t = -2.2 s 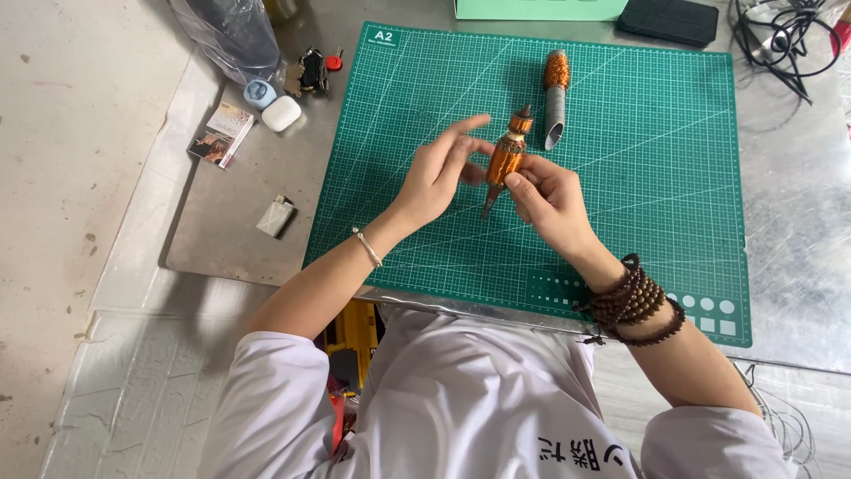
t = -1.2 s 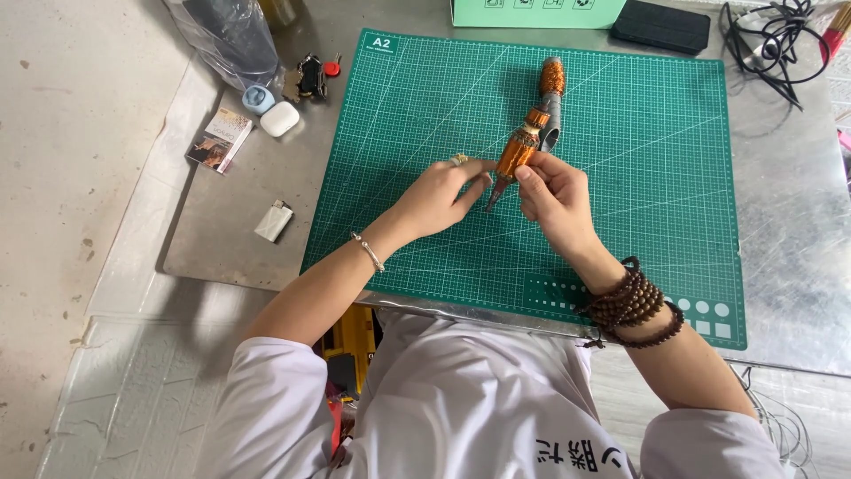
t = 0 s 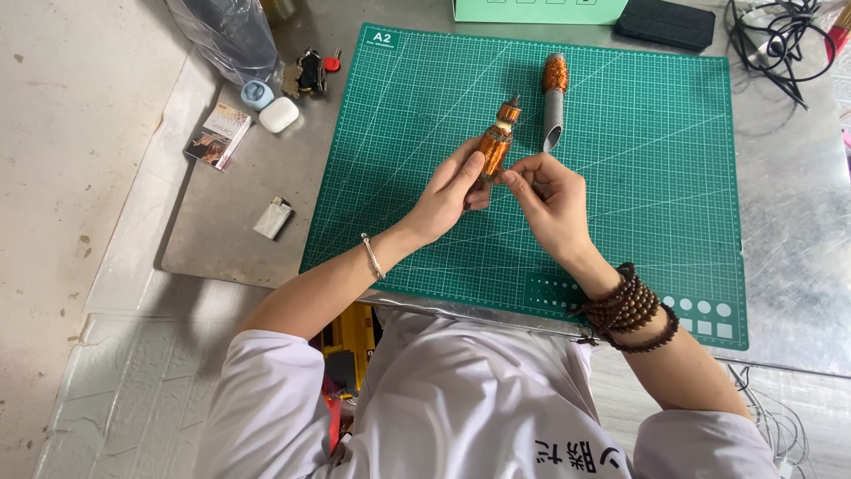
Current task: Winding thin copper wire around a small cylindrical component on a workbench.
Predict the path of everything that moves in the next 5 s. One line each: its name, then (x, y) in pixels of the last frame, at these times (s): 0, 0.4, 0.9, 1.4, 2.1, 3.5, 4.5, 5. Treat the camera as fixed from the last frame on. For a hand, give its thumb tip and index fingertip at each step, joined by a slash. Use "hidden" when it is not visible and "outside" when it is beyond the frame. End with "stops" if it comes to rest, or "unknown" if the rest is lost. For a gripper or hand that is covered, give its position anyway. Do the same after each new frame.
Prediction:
left hand: (478, 155)/(504, 138) (479, 155)/(507, 146) (498, 173)/(503, 165) (495, 167)/(506, 146) (482, 156)/(504, 141) (490, 161)/(507, 139) (500, 177)/(509, 145) (499, 171)/(510, 144)

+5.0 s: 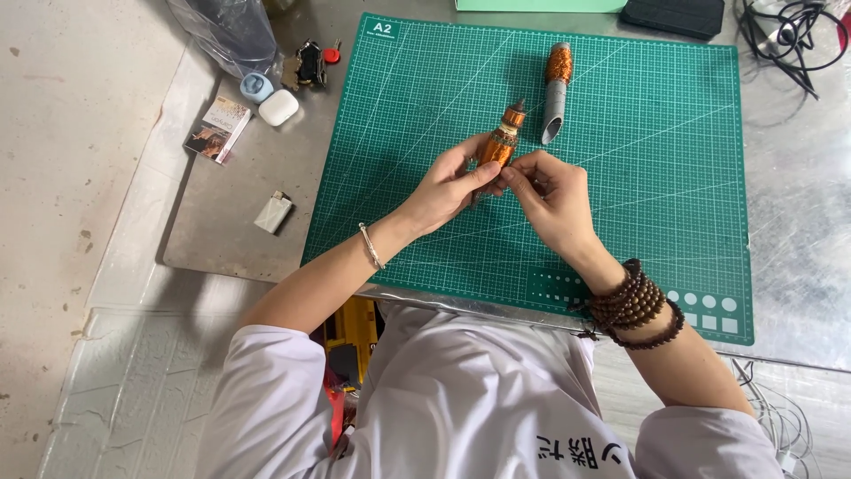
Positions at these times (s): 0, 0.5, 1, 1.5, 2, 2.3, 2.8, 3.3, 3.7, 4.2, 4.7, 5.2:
copper-wound motor armature: (499, 149) (501, 149) (488, 148) (483, 153) (483, 157) (484, 160) stops
left hand: (501, 164)/(512, 137) (498, 156)/(512, 132) (499, 171)/(504, 140) (500, 176)/(505, 142) (502, 177)/(505, 143) (500, 178)/(501, 146) (496, 186)/(503, 145) (493, 185)/(499, 145) (499, 190)/(504, 149) (500, 192)/(507, 154) (503, 194)/(508, 156) (502, 187)/(502, 149)
right hand: (503, 169)/(501, 176) (510, 170)/(509, 178) (513, 176)/(508, 174) (516, 176)/(512, 172) (517, 178)/(514, 178) (517, 180)/(514, 181) (519, 179)/(514, 184) (514, 183)/(509, 188) (515, 184)/(511, 185) (517, 186)/(515, 187) (516, 187)/(514, 186) (514, 182)/(509, 181)

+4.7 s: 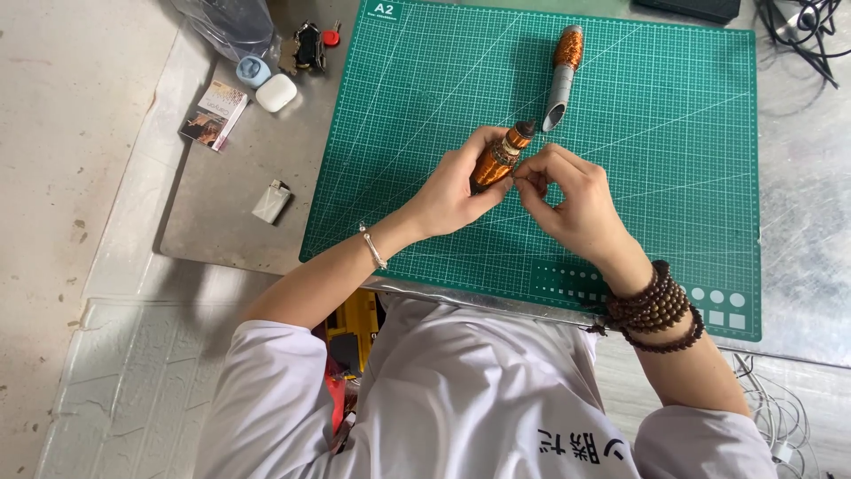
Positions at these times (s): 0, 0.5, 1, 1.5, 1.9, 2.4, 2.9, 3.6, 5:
copper-wound motor armature: (496, 161) (492, 155) (494, 153) (497, 141) (489, 142) (491, 141) (489, 149) (477, 155) (482, 162)
left hand: (507, 186)/(514, 146) (506, 178)/(507, 139) (514, 176)/(517, 134) (502, 163)/(509, 122) (505, 165)/(503, 122) (503, 165)/(509, 120) (511, 175)/(507, 122) (513, 167)/(493, 148) (509, 174)/(500, 158)
right hand: (520, 179)/(519, 177) (519, 173)/(514, 173) (519, 173)/(513, 175) (529, 165)/(524, 169) (531, 163)/(526, 167) (543, 159)/(538, 158) (540, 161)/(533, 162) (528, 168)/(522, 171) (525, 169)/(520, 174)

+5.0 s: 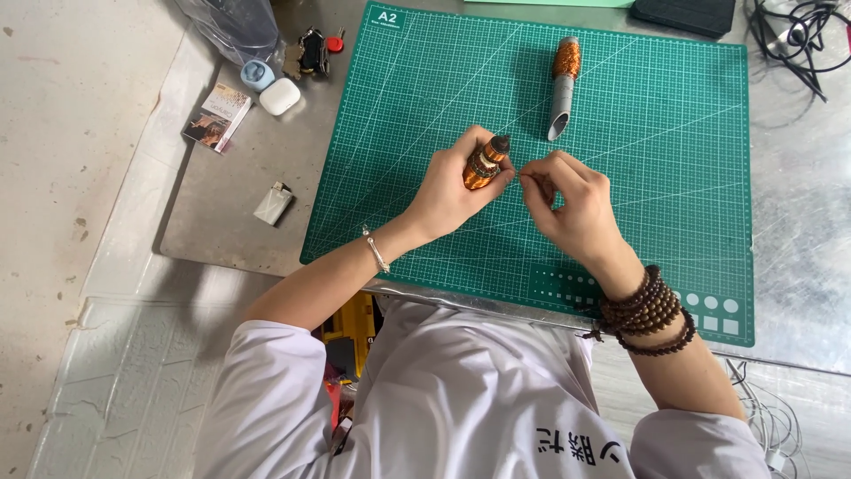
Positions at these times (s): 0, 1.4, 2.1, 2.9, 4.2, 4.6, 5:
left hand: (511, 178)/(502, 163) (514, 182)/(504, 165) (511, 167)/(498, 170) (504, 170)/(501, 174) stops
right hand: (526, 175)/(521, 179) (523, 181)/(518, 182) (524, 171)/(520, 182) (529, 171)/(524, 174) (520, 168)/(515, 169) stops

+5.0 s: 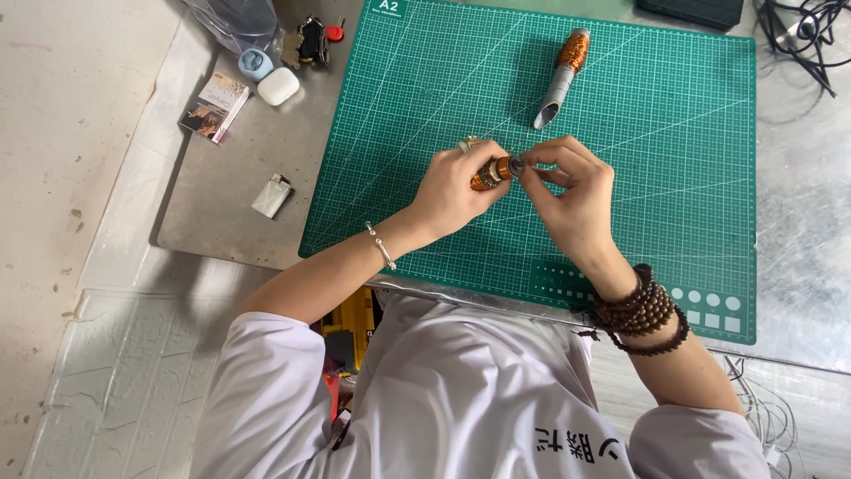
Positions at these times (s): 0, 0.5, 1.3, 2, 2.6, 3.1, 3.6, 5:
copper-wound motor armature: (491, 173) (495, 181) (508, 193) (514, 194) (504, 189) stops
left hand: (515, 175)/(505, 170) (514, 182)/(512, 169) (502, 168)/(514, 176) (500, 168)/(525, 166) (506, 187)/(514, 173) (510, 190)/(515, 175) (508, 190)/(509, 179) (491, 159)/(514, 161)
right hand: (519, 164)/(518, 160) (519, 166)/(521, 166) (521, 164)/(519, 172) (511, 168)/(505, 178) (531, 189)/(522, 182) (532, 176)/(529, 177) (532, 176)/(529, 174) (539, 157)/(525, 176)

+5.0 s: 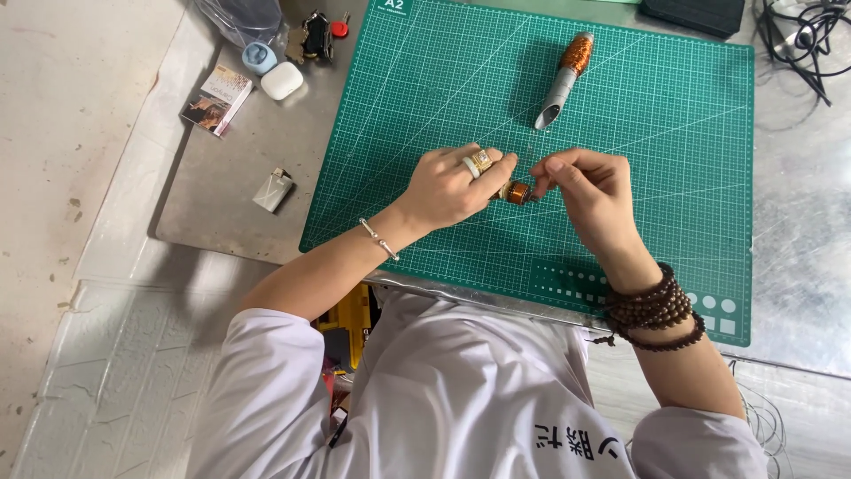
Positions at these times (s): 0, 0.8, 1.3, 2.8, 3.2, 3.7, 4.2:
copper-wound motor armature: (507, 190) (513, 199) (516, 205) (497, 183) (482, 164) (485, 171) (480, 147)
left hand: (496, 159)/(519, 162) (509, 172)/(516, 176) (508, 173)/(522, 178) (507, 193)/(505, 186) (502, 169)/(491, 173) (506, 185)/(492, 181) (482, 150)/(510, 130)
right hand: (544, 158)/(530, 176) (548, 164)/(537, 164) (551, 166)/(541, 176) (538, 185)/(538, 183) (566, 166)/(565, 166) (519, 170)/(512, 165) (530, 177)/(525, 172)

